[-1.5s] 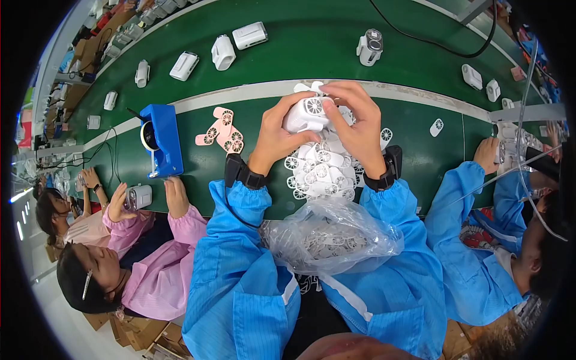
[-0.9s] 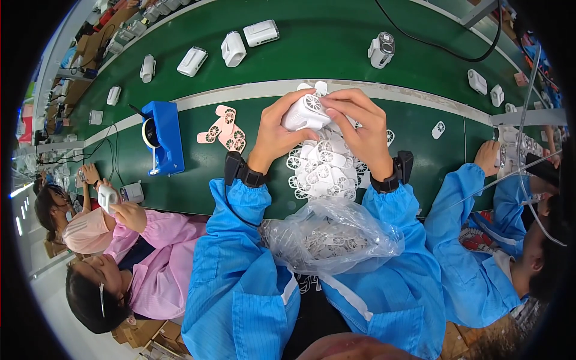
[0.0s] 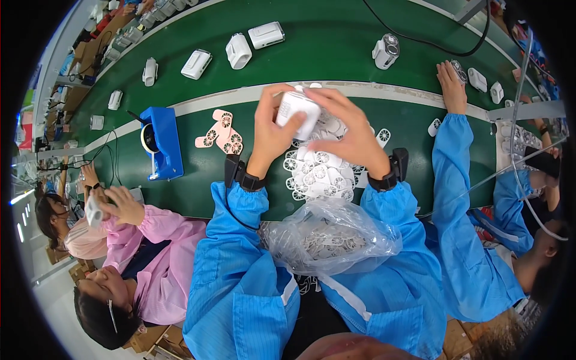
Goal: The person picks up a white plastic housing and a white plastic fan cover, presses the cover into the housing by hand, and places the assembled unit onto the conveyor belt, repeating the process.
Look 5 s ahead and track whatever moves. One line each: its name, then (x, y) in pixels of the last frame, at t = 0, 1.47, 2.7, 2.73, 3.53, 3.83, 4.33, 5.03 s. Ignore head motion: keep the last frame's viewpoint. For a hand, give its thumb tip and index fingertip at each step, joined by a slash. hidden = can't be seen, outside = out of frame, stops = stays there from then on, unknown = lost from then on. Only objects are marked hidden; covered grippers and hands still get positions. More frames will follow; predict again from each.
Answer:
white plastic housing: (298, 114) (311, 111) (351, 34) stops
white plastic housing: (266, 35) (266, 35) (266, 35) (266, 35) (286, 76) (271, 97) (266, 97) (264, 104)
white plastic fan cover: hidden hidden (312, 115) (313, 115) (326, 87) (304, 91) (290, 95) (286, 92)
left hand: (312, 119)/(298, 92) (281, 103)/(287, 95) (327, 54)/(331, 22) (318, 53)/(324, 22) (280, 78)/(285, 74) (269, 94)/(278, 89) (261, 92)/(267, 87) (286, 119)/(273, 89)
right hand: (308, 138)/(306, 98) (314, 120)/(328, 93) (306, 114)/(311, 105) (306, 114)/(311, 104) (321, 92)/(325, 78) (305, 96)/(305, 82) (289, 102)/(285, 86) (294, 102)/(285, 84)

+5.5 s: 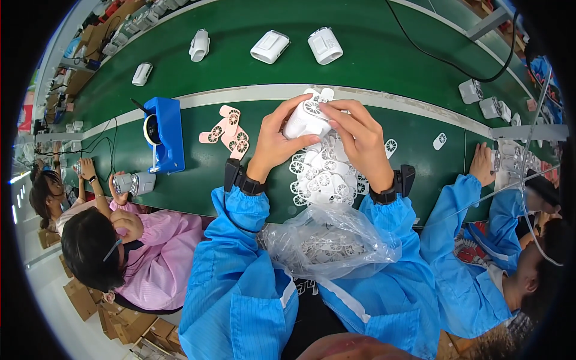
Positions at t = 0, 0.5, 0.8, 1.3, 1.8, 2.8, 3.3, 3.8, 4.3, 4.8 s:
white plastic housing: (306, 121) (305, 125) (302, 122) (306, 136) (315, 146) (260, 54) (278, 58) stops
white plastic housing: (325, 46) (325, 46) (325, 46) (325, 46) (325, 46) (354, 47) (305, 110) (293, 114) (304, 124) (306, 126)
white plastic fan cover: hidden hidden hidden hidden hidden hidden hidden (339, 117) (323, 112) (319, 115)
left hand: (320, 139)/(308, 95) (317, 144)/(302, 96) (314, 127)/(299, 97) (272, 122)/(280, 97) (282, 130)/(288, 108) (272, 71)/(267, 39) (311, 126)/(307, 78) (302, 124)/(294, 92) (317, 143)/(308, 103) (320, 147)/(313, 105)
right hand: (334, 122)/(324, 107) (333, 124)/(320, 111) (309, 143)/(314, 97) (286, 161)/(316, 97) (312, 160)/(330, 114) (344, 50)/(371, 46) (313, 111)/(319, 90) (334, 125)/(335, 116) (327, 123)/(321, 108) (325, 127)/(319, 113)

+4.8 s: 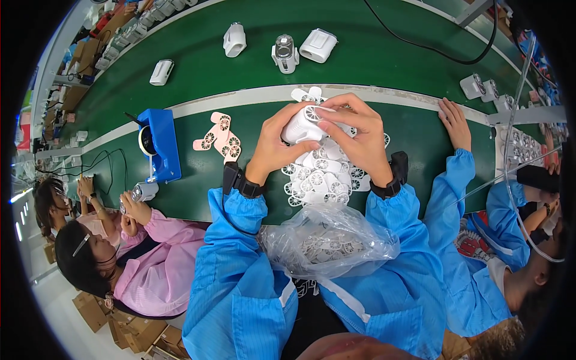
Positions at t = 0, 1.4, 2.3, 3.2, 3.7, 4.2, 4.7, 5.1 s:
white plastic housing: (304, 126) (318, 137) (304, 93) (348, 56) stops
white plastic housing: (234, 40) (234, 40) (234, 40) (234, 40) (261, 46) (307, 141) (298, 128) (300, 130)
white plastic fan cover: hidden hidden hidden (347, 106) (323, 117) (324, 110) (313, 113) (314, 118)
left hand: (320, 146)/(311, 104) (286, 135)/(289, 107) (320, 102)/(299, 71) (264, 43)/(281, 21) (266, 54)/(269, 28) (316, 137)/(308, 99) (311, 139)/(301, 105) (316, 145)/(306, 108)
right hand: (324, 125)/(317, 112) (296, 161)/(317, 107) (317, 84)/(320, 71) (343, 116)/(343, 110) (318, 118)/(327, 110) (329, 110)/(326, 100) (321, 128)/(315, 111) (325, 131)/(316, 117)

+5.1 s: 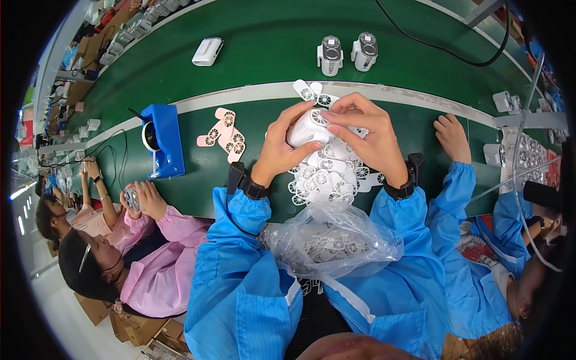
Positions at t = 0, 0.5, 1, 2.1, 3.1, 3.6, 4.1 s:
white plastic housing: (309, 130) (319, 124) (310, 141) (346, 120) (387, 51) stops
white plastic housing: (208, 51) (208, 51) (208, 51) (208, 51) (247, 42) (238, 45) (315, 107)
white plastic fan cover: hidden hidden hidden hidden hidden (292, 90) (339, 91)
left hand: (323, 144)/(314, 106) (303, 108)/(300, 92) (285, 127)/(288, 105) (348, 124)/(345, 96) (241, 59)/(257, 35) (244, 52)/(243, 35) (287, 80)/(315, 94)
right hand: (333, 130)/(325, 116) (307, 151)/(322, 92) (306, 144)/(324, 105) (361, 89)/(345, 79) (299, 84)/(299, 75) (292, 96)/(290, 88) (334, 96)/(330, 82)

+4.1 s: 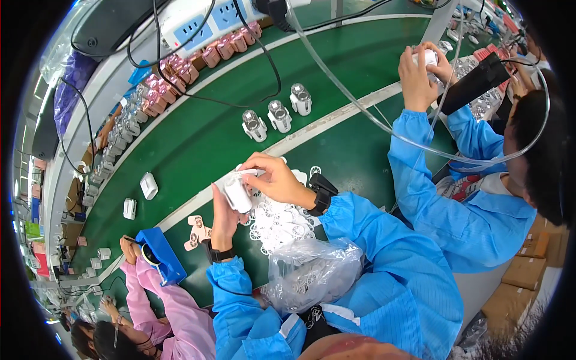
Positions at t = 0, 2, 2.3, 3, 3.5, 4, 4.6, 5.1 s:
white plastic housing: (237, 193) (220, 201) (218, 201) (218, 208) (216, 208) (221, 206) (254, 118) (259, 116)
left hand: (215, 183)/(242, 181) (260, 200)/(234, 175) (259, 201)/(233, 175) (222, 201)/(216, 189) (214, 208)/(212, 197) (222, 191)/(220, 185) (172, 165)/(174, 147) (187, 163)/(176, 149)
right hand: (246, 178)/(238, 170) (254, 184)/(243, 179) (254, 185)/(244, 180) (246, 222)/(232, 184) (243, 224)/(232, 185) (242, 215)/(230, 182) (252, 109)/(265, 104) (234, 161)/(242, 153)

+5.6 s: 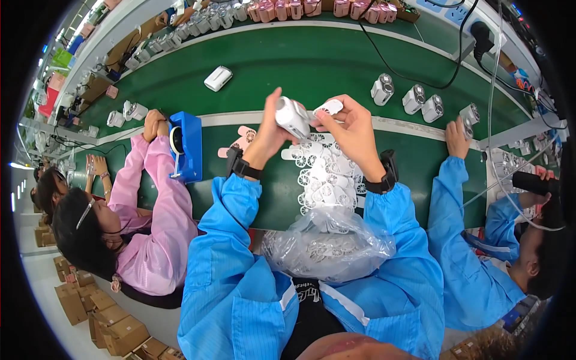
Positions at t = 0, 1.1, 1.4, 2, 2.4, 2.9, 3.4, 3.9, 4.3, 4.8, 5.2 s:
white plastic housing: (292, 118) (318, 125) (310, 130) (311, 140) (309, 138) (308, 140) (304, 140) (308, 144) stops
white plastic fan cover: (328, 108) (328, 140) (327, 134) (326, 140) hidden hidden hidden hidden hidden hidden hidden
left hand: (275, 88)/(302, 104) (318, 150)/(310, 129) (319, 156)/(313, 128) (325, 163)/(319, 130) (324, 156)/(316, 125) (325, 159)/(316, 118) (325, 157)/(317, 123) (327, 162)/(319, 136) (326, 157)/(317, 130) (329, 162)/(320, 133) (329, 160)/(320, 130)
right hand: (316, 114)/(320, 116) (332, 148)/(330, 133) (332, 145)/(330, 131) (329, 148)/(326, 135) (304, 175)/(318, 118) (311, 159)/(317, 127) (308, 156)/(317, 124) (314, 159)/(304, 135) (312, 154)/(301, 133) (311, 158)/(300, 142) (308, 157)/(303, 138)

